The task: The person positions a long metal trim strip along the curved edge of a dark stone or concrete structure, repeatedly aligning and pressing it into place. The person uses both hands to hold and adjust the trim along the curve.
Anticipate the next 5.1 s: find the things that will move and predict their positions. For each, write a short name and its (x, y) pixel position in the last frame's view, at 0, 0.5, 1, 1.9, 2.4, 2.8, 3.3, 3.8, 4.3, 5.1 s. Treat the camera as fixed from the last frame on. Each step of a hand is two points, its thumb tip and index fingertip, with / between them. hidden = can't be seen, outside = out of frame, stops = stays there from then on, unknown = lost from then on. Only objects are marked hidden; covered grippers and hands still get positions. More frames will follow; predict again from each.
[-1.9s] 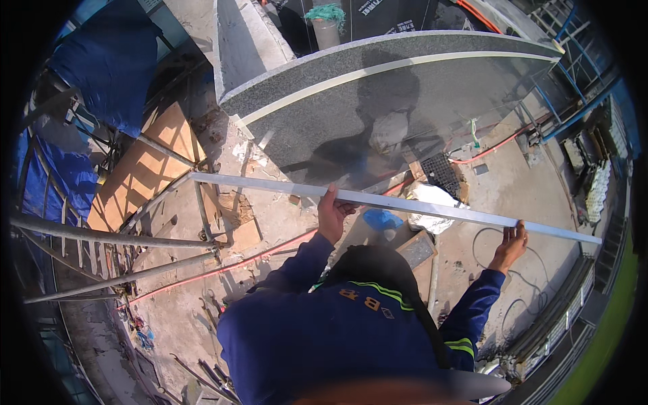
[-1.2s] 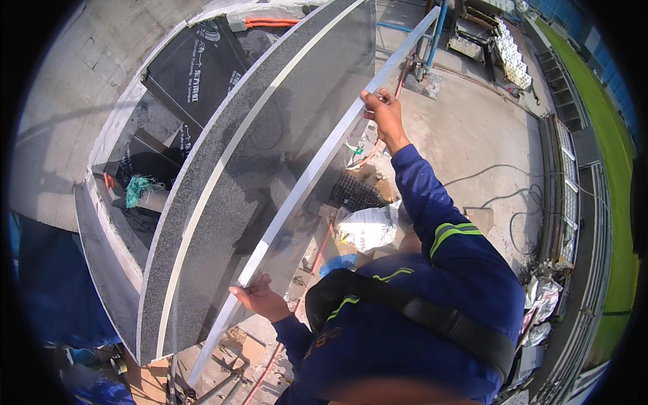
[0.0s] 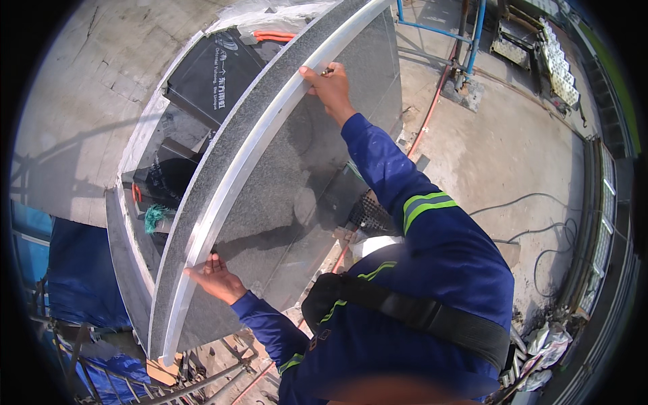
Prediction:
long aluminum straightedge bar: (241, 164) (240, 165) (240, 165) (227, 183) (227, 183) (227, 183) (228, 181) (230, 181) (237, 158) (211, 220)
left hand: (186, 271)/(197, 258) (184, 271)/(194, 259) (185, 271)/(193, 260) (192, 248)/(198, 239) (193, 248)/(198, 240) (194, 248)/(199, 241) (192, 249)/(198, 242) (192, 250)/(202, 241) (246, 204)/(207, 252) (166, 343)/(179, 336)
right hand: (303, 70)/(322, 67) (303, 69)/(326, 66) (302, 69)/(325, 65) (308, 55)/(316, 57) stops

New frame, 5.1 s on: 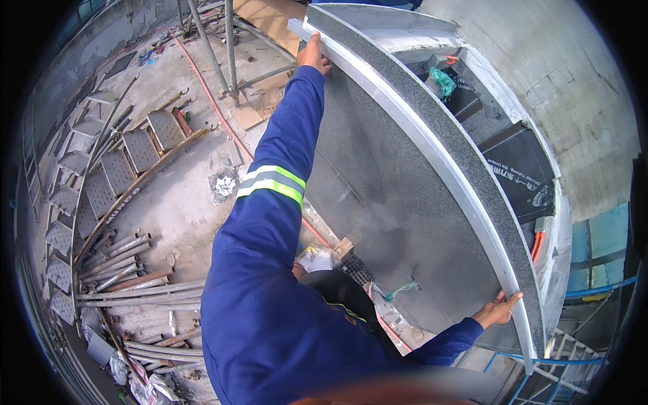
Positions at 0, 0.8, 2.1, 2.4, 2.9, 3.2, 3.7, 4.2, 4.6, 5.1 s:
long aluminum straightedge bar: (446, 167) (445, 164) (499, 259) (496, 257) (489, 254) (488, 253) (487, 252) (489, 249) (484, 234) hidden
black marking pen: hidden hidden (501, 367) (519, 373) (523, 367) (523, 365) (524, 356) (519, 333) (501, 283) (463, 187)
left hand: (317, 33)/(314, 49) (321, 32)/(311, 44) (477, 225)/(443, 175) (476, 227)/(438, 175) (472, 227)/(440, 172) (472, 226)/(438, 174) (474, 228)/(438, 177) (476, 233)/(441, 181) (478, 237)/(443, 186) unknown
right hand: (522, 292)/(512, 295) (522, 294)/(514, 295) (510, 362)/(509, 361) (527, 366)/(524, 365) (525, 363)/(525, 363) (526, 362)/(526, 362) (525, 356)/(526, 355) (521, 331)/(522, 330) (498, 280)/(505, 278) (456, 193)/(463, 187)

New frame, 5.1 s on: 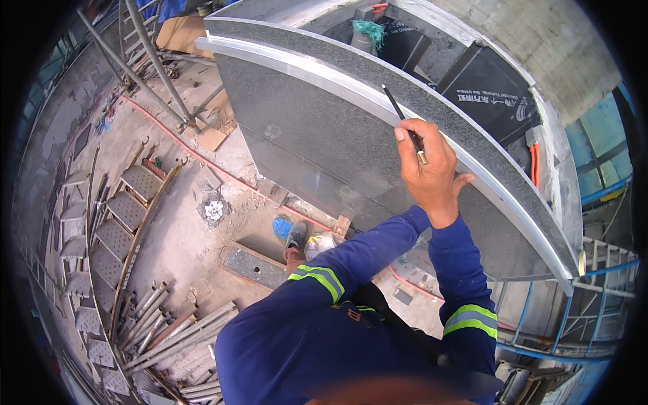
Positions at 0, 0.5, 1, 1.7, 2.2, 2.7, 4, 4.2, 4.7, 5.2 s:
long aluminum straightedge bar: hidden hidden hidden (484, 173) (502, 196) (500, 193) (488, 187) (463, 161) (458, 157) (446, 140)
black marking pen: (404, 123) (229, 42) (225, 51) (544, 279) (544, 268) (545, 268) (542, 278) (540, 282) (527, 234) hidden
right hand: (399, 131)/(404, 122) (239, 51)/(233, 44) (241, 73)/(230, 64) (546, 272)/(542, 278) (556, 247)/(547, 261) (555, 249)/(547, 262) (549, 255)/(545, 272) (537, 277)/(538, 284) (499, 231)/(516, 231) (510, 209)/(523, 199)

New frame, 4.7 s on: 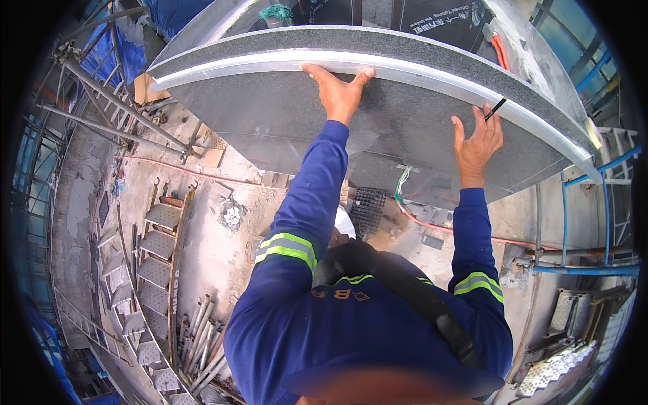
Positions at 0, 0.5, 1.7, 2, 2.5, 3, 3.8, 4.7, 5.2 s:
long aluminum straightedge bar: (375, 67) (358, 59) (387, 71) (367, 69) (358, 57) (356, 59) (358, 60) (395, 72) (417, 76)
black marking pen: (494, 109) hidden (555, 104) (549, 95) (552, 92) (550, 93) (549, 92) (546, 93) (560, 121)
left hand: (371, 74)/(303, 68) (386, 72)/(313, 66) (372, 76)/(303, 69) (295, 60)/(265, 78) (240, 53)/(237, 72) (239, 53)/(237, 71) (240, 54)/(236, 70) (385, 78)/(312, 67) (374, 74)/(304, 65)
right hand: (460, 119)/(477, 109) (471, 96)/(474, 77) (535, 92)/(551, 95) (531, 88)/(543, 88) (536, 82)/(544, 86) (536, 81)/(544, 85) (536, 82)/(545, 85) (528, 85)/(538, 85) (523, 111)/(545, 112)

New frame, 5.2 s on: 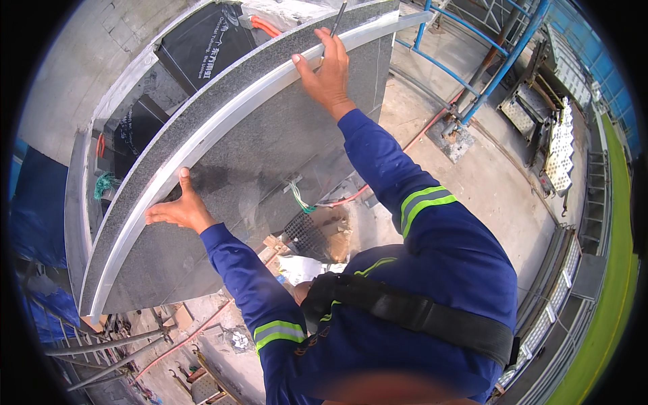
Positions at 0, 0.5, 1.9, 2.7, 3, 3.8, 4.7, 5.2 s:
long aluminum straightedge bar: (215, 130) (188, 160) (120, 196) (140, 186) (165, 170) (193, 155) (319, 209) (366, 305)
black marking pen: (336, 24) (388, 54) (90, 314) (100, 292) (119, 244) (401, 80) hidden hidden
left hand: (186, 168)/(147, 213) (194, 163)/(154, 210) (197, 134)/(163, 165) (202, 138)/(161, 175) (199, 144)/(158, 188) (192, 163)/(149, 212) (267, 250)/(272, 245) (333, 346)/(342, 339)
right hand: (300, 58)/(318, 35) (381, 55)/(380, 44) (89, 307)/(89, 313) (96, 285)/(97, 285) (120, 225)/(119, 235) (392, 74)/(392, 69) (396, 134)/(393, 137) (439, 184)/(436, 178)

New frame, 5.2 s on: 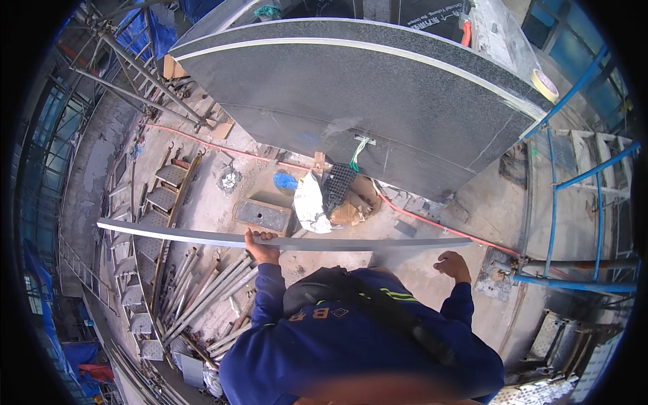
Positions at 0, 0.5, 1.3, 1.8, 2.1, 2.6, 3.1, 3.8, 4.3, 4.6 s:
long aluminum straightedge bar: (294, 244) (246, 220) (419, 227) (510, 190) (516, 180) (517, 152) (527, 140) (526, 132) (508, 69) (502, 56)
black marking pen: hidden (214, 294) (509, 330) (528, 283) (542, 237) (531, 142) (529, 108) (521, 75) (503, 41) (497, 30)
left hand: (247, 230)/(256, 235) (259, 211)/(270, 212) (445, 242)/(436, 238) (514, 220)/(503, 221) (521, 196)/(508, 200) (518, 171)/(501, 169) (525, 177)/(522, 170) (531, 210)/(517, 203) (524, 194)/(505, 190) (519, 154)/(505, 156)
right hand: (434, 265)/(439, 262) (268, 357)/(265, 349) (509, 326)/(508, 322) (527, 279)/(525, 275) (542, 229)/(536, 230) (528, 137)/(519, 142) (524, 90)/(519, 101) (519, 56)/(510, 64) (501, 27)/(496, 32) (494, 17)/(489, 22)

